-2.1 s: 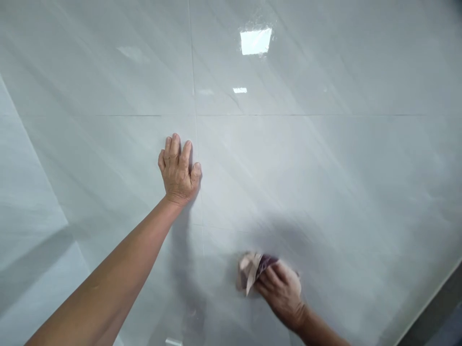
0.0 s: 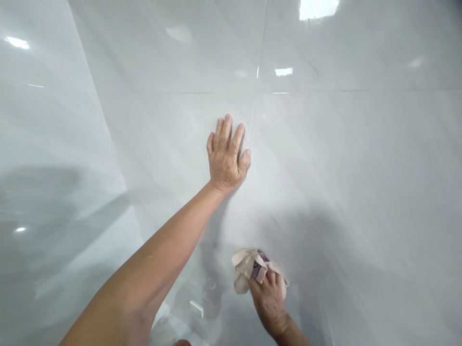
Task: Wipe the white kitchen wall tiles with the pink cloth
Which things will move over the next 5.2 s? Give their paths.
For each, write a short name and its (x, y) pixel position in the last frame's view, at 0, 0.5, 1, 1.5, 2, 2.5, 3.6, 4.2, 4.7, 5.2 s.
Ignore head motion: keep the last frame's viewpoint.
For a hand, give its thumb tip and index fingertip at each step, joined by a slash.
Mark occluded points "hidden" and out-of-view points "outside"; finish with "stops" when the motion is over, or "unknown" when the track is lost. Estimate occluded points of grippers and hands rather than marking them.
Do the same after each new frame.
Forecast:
pink cloth with purple patch: (256, 269) (313, 141) (221, 244) (240, 121) (214, 121) (246, 125) (269, 114) (163, 187) (227, 228) (151, 186)
left hand: (250, 152)/(242, 124) (240, 155)/(238, 125) (196, 220)/(198, 200) (186, 210)/(184, 184) (233, 158)/(216, 117) (261, 149)/(254, 114) (299, 131)/(290, 103) (185, 194)/(167, 182) (237, 249)/(241, 236) (164, 190)/(151, 180)
right hand: (252, 281)/(246, 275) (285, 164)/(299, 142) (218, 235)/(213, 238) (243, 110)/(239, 105) (220, 132)/(219, 109) (296, 129)/(276, 104) (311, 155)/(325, 113) unknown

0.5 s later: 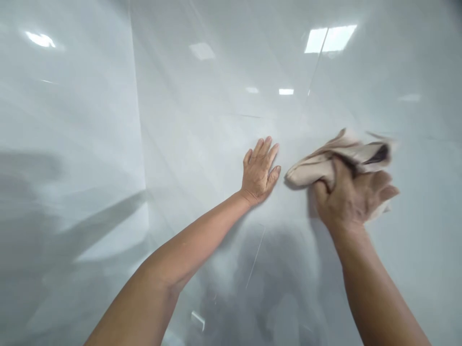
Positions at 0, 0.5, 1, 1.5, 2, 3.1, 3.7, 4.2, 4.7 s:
pink cloth with purple patch: (345, 163) (248, 250) (289, 143) (266, 141) (288, 145) (306, 138) (192, 192) (249, 235) (176, 190)
left hand: (279, 170)/(279, 144) (241, 224)/(250, 207) (247, 215)/(252, 193) (289, 174)/(273, 139) (301, 166)/(297, 138) (335, 155)/(326, 131) (212, 200)/(196, 187) (259, 256)/(265, 244) (189, 194)/(177, 184)
right hand: (317, 181)/(331, 163) (244, 242)/(239, 244) (294, 135)/(290, 130) (266, 149)/(266, 130) (339, 155)/(326, 135) (341, 175)/(360, 143) unknown

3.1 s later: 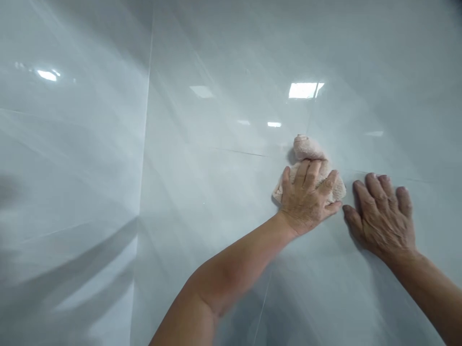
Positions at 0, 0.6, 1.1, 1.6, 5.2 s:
pink cloth with purple patch: (309, 173) (197, 224) (257, 272) (178, 221) (181, 291)
left hand: (338, 190)/(326, 168) (217, 233)/(200, 218) (271, 300)/(276, 283) (191, 225)/(179, 214) (177, 273)/(186, 276)

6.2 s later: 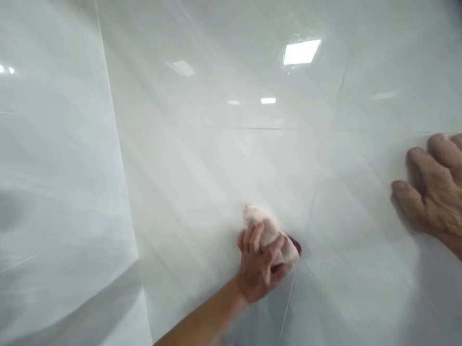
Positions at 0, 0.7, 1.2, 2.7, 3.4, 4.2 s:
pink cloth with purple patch: (270, 238) (323, 177) (230, 194) (341, 187) (289, 93) outside
left hand: (287, 264)/(282, 239) (342, 213)/(350, 180) (248, 212)/(234, 186) (309, 218)/(319, 179) (261, 188)/(262, 168) (268, 193)/(262, 172)
right hand: (396, 181)/(407, 150) (393, 181)/(404, 150) (388, 184)/(408, 148) (307, 224)/(320, 195) (255, 116)/(274, 83) outside

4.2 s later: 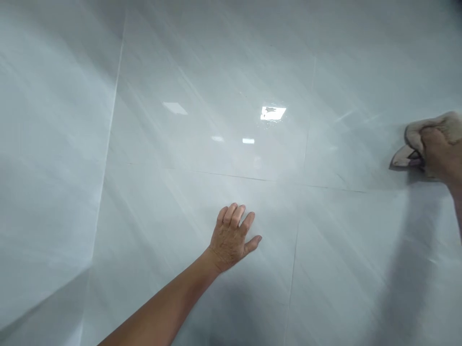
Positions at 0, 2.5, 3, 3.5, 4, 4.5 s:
pink cloth with purple patch: (430, 142) hidden (192, 169) (288, 92) (235, 97) (159, 102)
left hand: (259, 235)/(254, 215) (258, 236)/(254, 216) (258, 237)/(252, 217) (261, 242)/(253, 218) (180, 238)/(176, 223) (161, 246)/(157, 226)

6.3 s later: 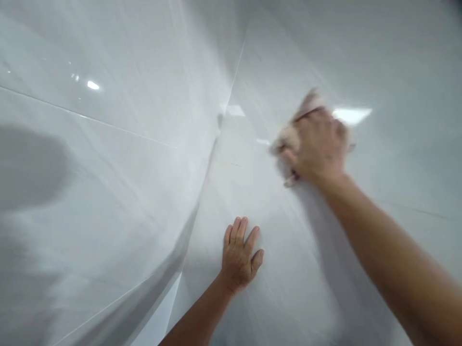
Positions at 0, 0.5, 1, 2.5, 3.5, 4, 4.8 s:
pink cloth with purple patch: (305, 135) (350, 194) outside outside outside outside outside
left hand: (258, 249)/(258, 229) (256, 245)/(258, 227) (260, 244)/(260, 224) (269, 247)/(266, 222) (395, 342)/(422, 328) (392, 342)/(418, 327) (393, 343)/(417, 326)
right hand: (286, 136)/(303, 117) (332, 208)/(343, 171) outside outside outside outside outside

